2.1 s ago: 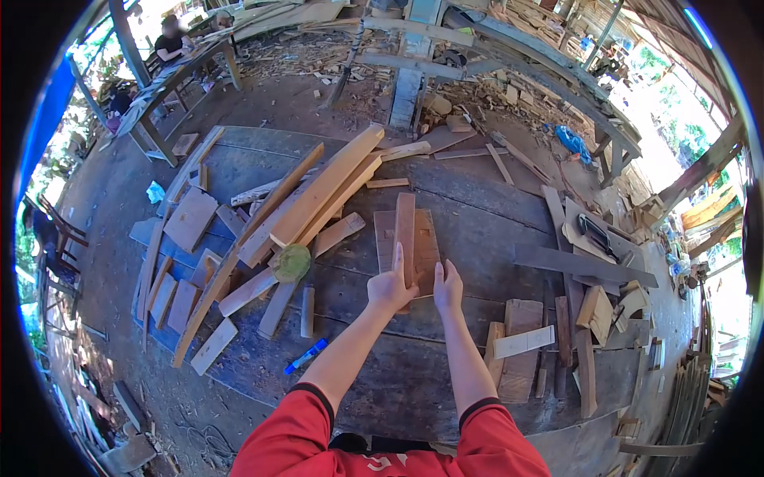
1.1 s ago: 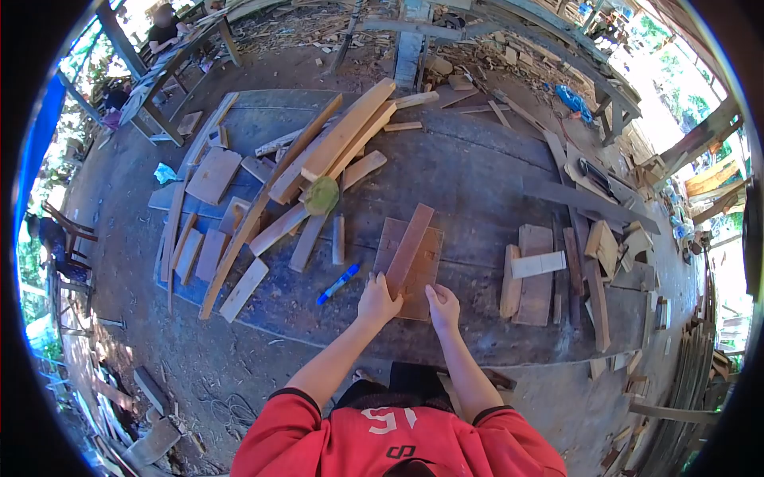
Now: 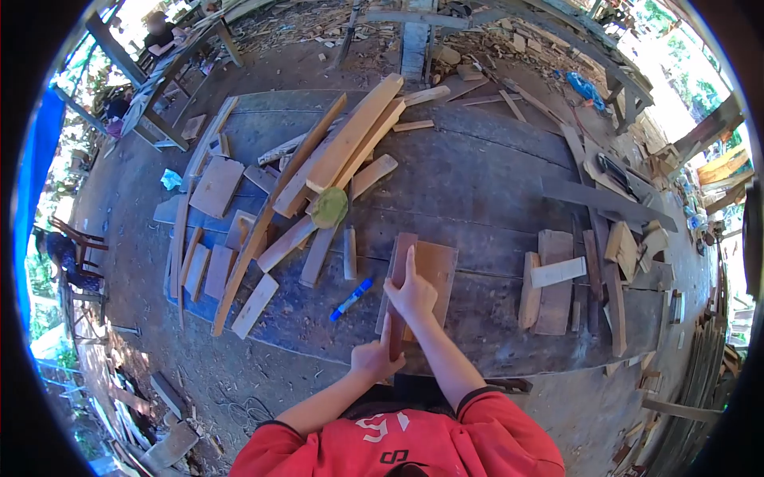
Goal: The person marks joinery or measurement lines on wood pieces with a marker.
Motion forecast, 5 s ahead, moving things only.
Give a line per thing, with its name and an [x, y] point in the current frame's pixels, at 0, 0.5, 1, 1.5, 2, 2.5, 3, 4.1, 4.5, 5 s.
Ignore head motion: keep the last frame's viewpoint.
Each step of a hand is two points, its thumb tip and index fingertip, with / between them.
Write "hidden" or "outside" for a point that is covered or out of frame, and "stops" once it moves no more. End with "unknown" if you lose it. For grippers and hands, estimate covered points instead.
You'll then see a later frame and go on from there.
long reddish-brown wooden bar: [398, 298] [402, 247] [370, 352] [413, 196] [389, 326] [410, 294] [431, 192] [444, 186] [425, 319] [435, 295]
left hand: [400, 357]/[383, 316] [395, 309]/[383, 257] [365, 397]/[355, 361] [419, 244]/[404, 204] [394, 373]/[376, 330] [412, 345]/[398, 300] [435, 231]/[422, 179] [448, 219]/[434, 176] [422, 369]/[412, 329] [433, 346]/[424, 302]
right hand: [389, 282]/[414, 247] [398, 220]/[432, 186] [363, 331]/[394, 301] [405, 177]/[425, 147] [382, 306]/[410, 273] [401, 281]/[428, 247] [424, 165]/[450, 134] [435, 164]/[458, 139] [417, 305]/[448, 272] [427, 283]/[454, 250]

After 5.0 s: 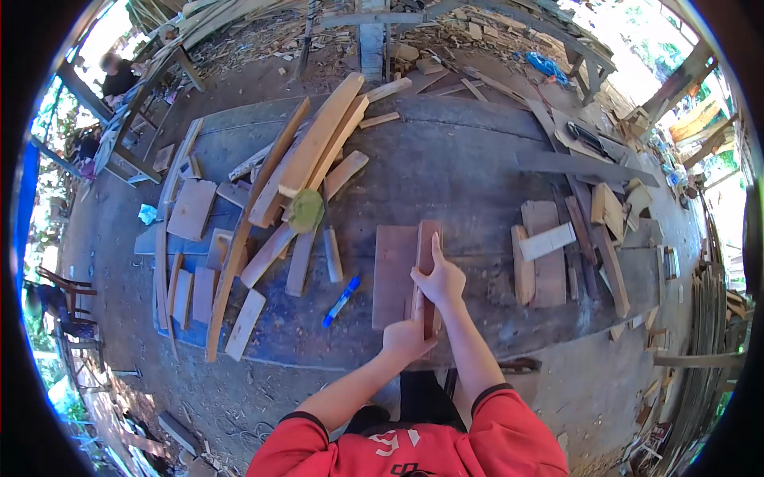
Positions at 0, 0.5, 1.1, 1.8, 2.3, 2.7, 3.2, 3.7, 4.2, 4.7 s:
long reddish-brown wooden bar: [426, 283] [436, 178] [432, 329] [434, 164] [405, 348] [417, 217] [404, 241] [393, 326] [393, 162] [377, 330]
left hand: [433, 336]/[416, 291] [447, 227]/[425, 180] [443, 379]/[425, 340] [447, 210]/[423, 161] [414, 395]/[396, 357] [431, 272]/[409, 228] [416, 304]/[395, 254] [400, 344]/[380, 299] [402, 203]/[383, 162] [390, 379]/[367, 338]
right hand: [415, 271]/[438, 233] [425, 160]/[445, 128] [423, 320]/[447, 282] [422, 145]/[441, 113] [396, 335]/[419, 298] [406, 207]/[423, 174] [394, 224]/[417, 183] [383, 311]/[407, 273] [383, 152]/[401, 123] [367, 314]/[388, 273]

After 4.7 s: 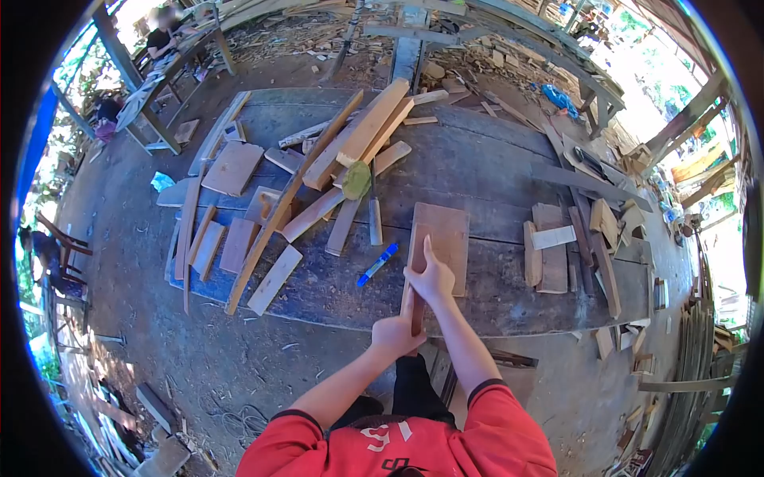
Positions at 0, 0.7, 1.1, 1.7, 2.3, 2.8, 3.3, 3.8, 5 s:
long reddish-brown wooden bar: [417, 284] [425, 167] [429, 219] [425, 261] [451, 180] [431, 287] [451, 161] [437, 291] [446, 280]
left hand: [422, 333]/[408, 289] [434, 193]/[418, 157] [437, 265]/[421, 239] [429, 309]/[417, 269] [454, 224]/[441, 182] [435, 333]/[423, 292] [457, 193]/[443, 168] [442, 335]/[427, 292] [444, 329]/[439, 287]
right hand: [408, 270]/[431, 236] [415, 154]/[430, 134] [420, 200]/[441, 170] [415, 251]/[436, 220] [442, 168]/[461, 141] [423, 277]/[444, 244] [443, 150]/[456, 129] [430, 273]/[451, 241] [441, 266]/[466, 239]

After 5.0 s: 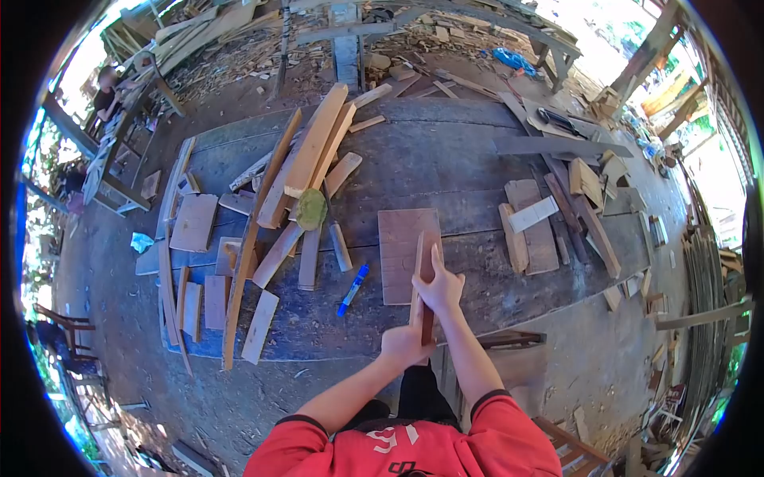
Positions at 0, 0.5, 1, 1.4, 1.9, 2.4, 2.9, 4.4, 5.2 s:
long reddish-brown wooden bar: [424, 293] [426, 214] [430, 235] [421, 310] [428, 186] [424, 261] [433, 269] [414, 171] [413, 287]
left hand: [432, 343]/[417, 303] [441, 259]/[418, 220] [443, 295]/[424, 252] [427, 363]/[410, 320] [442, 223]/[419, 186] [433, 318]/[414, 282] [451, 318]/[426, 279] [429, 204]/[403, 169] [432, 338]/[406, 302]
right hand: [415, 279]/[436, 245] [416, 206]/[428, 174] [420, 225]/[437, 189] [413, 300]/[434, 268] [417, 178]/[428, 152] [412, 251]/[433, 217] [424, 261]/[438, 227] [402, 163]/[410, 137] [401, 280]/[413, 243]

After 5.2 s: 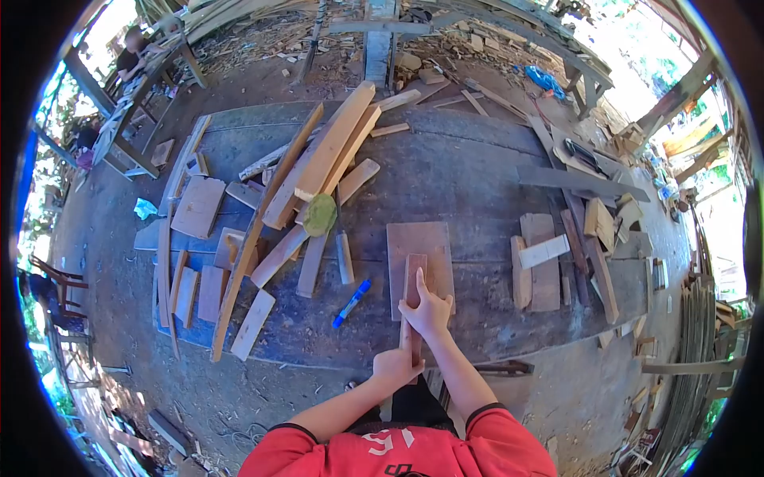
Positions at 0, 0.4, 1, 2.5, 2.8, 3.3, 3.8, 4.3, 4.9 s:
long reddish-brown wooden bar: [413, 312] [413, 177] [397, 327] [408, 255] [413, 164] [407, 314] [424, 205] [432, 209] [429, 259]
left hand: [424, 364]/[404, 326] [420, 211]/[401, 170] [414, 375]/[386, 336] [416, 308]/[397, 267] [422, 199]/[403, 161] [416, 362]/[396, 322] [435, 251]/[414, 207] [436, 263]/[420, 216] [437, 313]/[417, 268]
right hand: [402, 304]/[420, 269] [401, 163]/[415, 138] [387, 318]/[401, 281] [396, 246]/[413, 212] [402, 152]/[416, 126] [396, 300]/[416, 265] [413, 196]/[427, 168] [422, 193]/[440, 163] [418, 251]/[435, 220]

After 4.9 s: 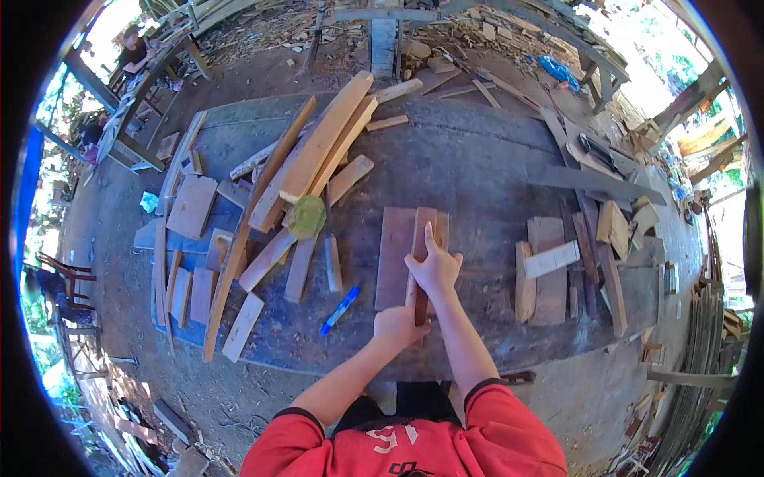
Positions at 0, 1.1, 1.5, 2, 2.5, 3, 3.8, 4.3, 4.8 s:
long reddish-brown wooden bar: [421, 268] [426, 315] [434, 172] [442, 311] [444, 225] [439, 221] [426, 212] [419, 246] [397, 315]
left hand: [428, 326]/[408, 278] [431, 368]/[417, 326] [449, 209]/[426, 171] [443, 367]/[431, 321] [454, 279]/[437, 239] [453, 277]/[433, 229] [440, 266]/[418, 220] [427, 304]/[407, 262] [408, 368]/[388, 327]
right hand: [410, 259]/[429, 225] [416, 306]/[437, 270] [424, 157]/[437, 131] [432, 297]/[456, 263] [434, 216]/[450, 183] [428, 206]/[447, 168] [414, 204]/[428, 170] [408, 234]/[429, 196] [384, 304]/[405, 267]

